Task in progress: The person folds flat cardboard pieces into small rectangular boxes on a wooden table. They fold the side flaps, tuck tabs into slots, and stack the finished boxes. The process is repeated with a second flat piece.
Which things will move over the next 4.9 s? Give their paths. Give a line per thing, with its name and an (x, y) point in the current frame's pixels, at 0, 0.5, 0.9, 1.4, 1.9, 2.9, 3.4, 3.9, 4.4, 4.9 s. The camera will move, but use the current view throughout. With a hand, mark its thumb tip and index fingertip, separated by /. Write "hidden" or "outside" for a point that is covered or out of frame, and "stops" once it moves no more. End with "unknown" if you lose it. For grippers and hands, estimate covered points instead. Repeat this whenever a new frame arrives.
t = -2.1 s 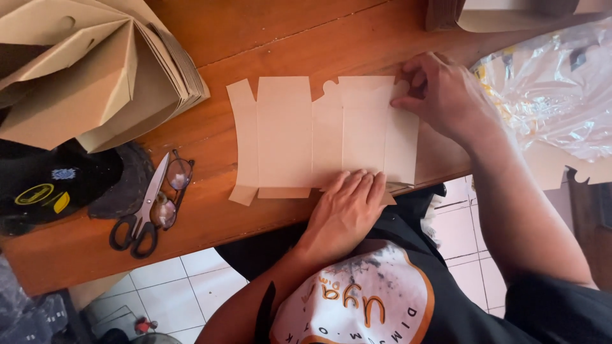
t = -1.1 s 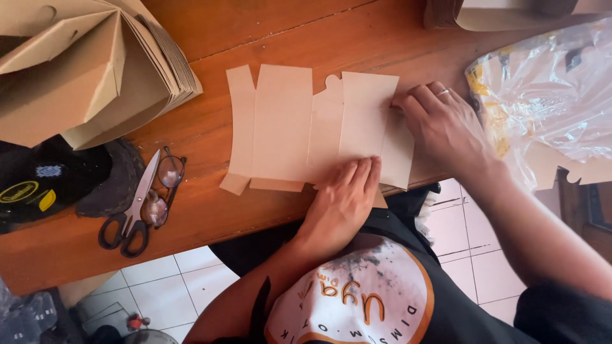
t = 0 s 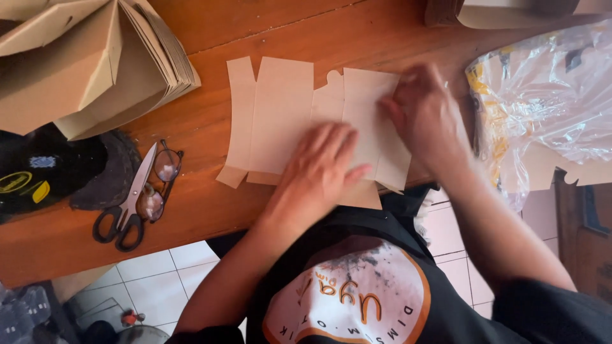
flat brown cardboard box blank: (327, 132) (325, 139) (326, 141) (326, 142) (320, 138) (320, 148) (319, 150) (328, 151) stops
left hand: (367, 170)/(357, 133) (358, 175)/(343, 131) (358, 175)/(343, 136) (361, 155)/(363, 116) (330, 123)/(337, 71) (298, 135)/(311, 105) (283, 130)/(262, 93) (294, 132)/(274, 104) (292, 130)/(265, 100) (293, 129)/(284, 111)
right hand: (378, 104)/(395, 102) (370, 109)/(381, 93) (362, 140)/(363, 117) (371, 148)/(363, 123) (352, 146)/(361, 104) (318, 151)/(325, 112) (310, 154)/(319, 111) (323, 159)/(321, 121) stops

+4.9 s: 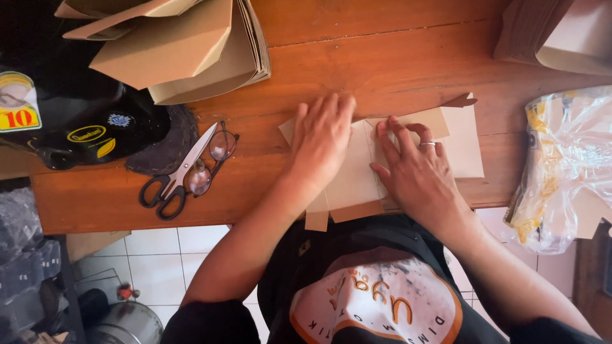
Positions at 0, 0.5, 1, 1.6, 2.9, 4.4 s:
flat brown cardboard box blank: (381, 160) (376, 158) (373, 160) (379, 162) (380, 116) (363, 107)
left hand: (351, 132)/(349, 113) (359, 157)/(353, 130) (320, 151)/(332, 123) (314, 161)/(303, 137) (343, 211)/(342, 167) (355, 187)/(357, 183)
right hand: (373, 167)/(381, 130) (361, 164)/(374, 121) (349, 161)/(357, 120) (346, 161)/(358, 119) (402, 158)/(399, 136) (378, 185)/(377, 178)

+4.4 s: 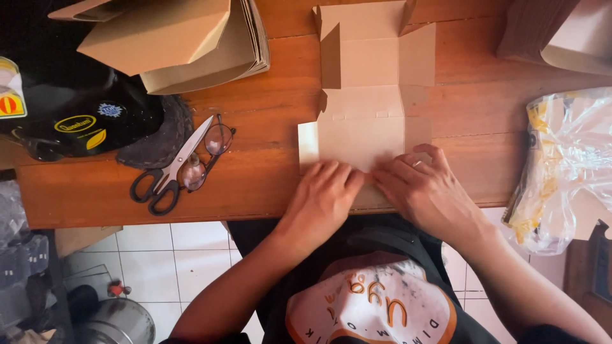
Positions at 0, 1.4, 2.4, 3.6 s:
flat brown cardboard box blank: (363, 103) (366, 115) (369, 135) (386, 110)
left hand: (355, 185)/(357, 181) (300, 155)/(324, 143) (291, 169)/(326, 152) (376, 141)/(326, 90)
right hand: (378, 183)/(376, 176) (420, 198)/(427, 196) (447, 182)/(403, 156) (389, 138)/(473, 90)

